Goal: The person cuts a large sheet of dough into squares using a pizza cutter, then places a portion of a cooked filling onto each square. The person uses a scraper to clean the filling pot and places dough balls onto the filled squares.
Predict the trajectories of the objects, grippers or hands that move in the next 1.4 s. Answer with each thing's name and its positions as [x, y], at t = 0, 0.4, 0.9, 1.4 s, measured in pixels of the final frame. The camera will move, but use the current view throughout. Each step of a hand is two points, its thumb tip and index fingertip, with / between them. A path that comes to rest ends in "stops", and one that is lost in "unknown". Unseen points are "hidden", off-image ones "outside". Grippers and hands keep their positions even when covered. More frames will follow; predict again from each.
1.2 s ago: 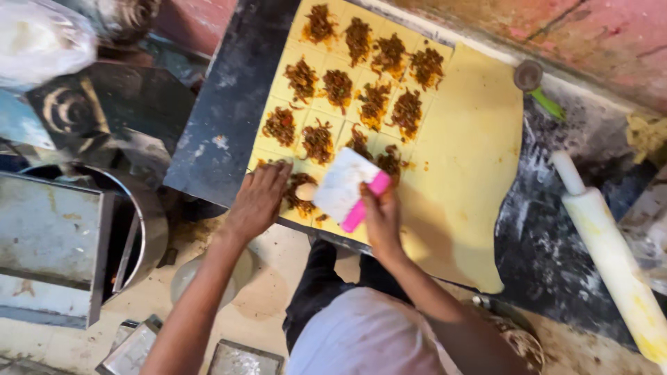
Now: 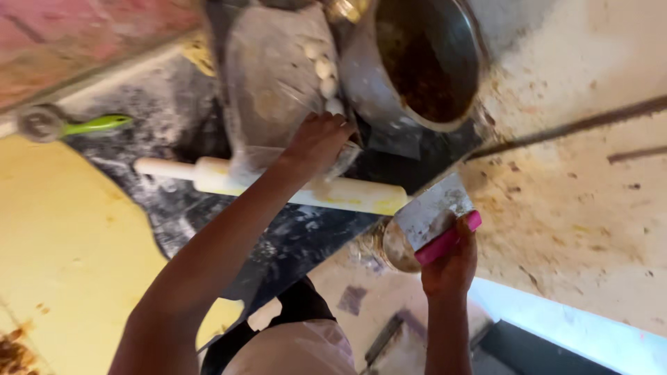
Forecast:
dough scraper with pink handle: [438, 219] [433, 214] [256, 220] outside
small white egg-like ball: hidden hidden [197, 227] outside
left hand: [339, 142]/[349, 128] [359, 145]/[353, 131] [203, 221]/[211, 203] outside/[38, 367]
right hand: [465, 225]/[457, 212] [460, 217]/[449, 204] [251, 207]/[258, 190] [36, 371]/[41, 354]

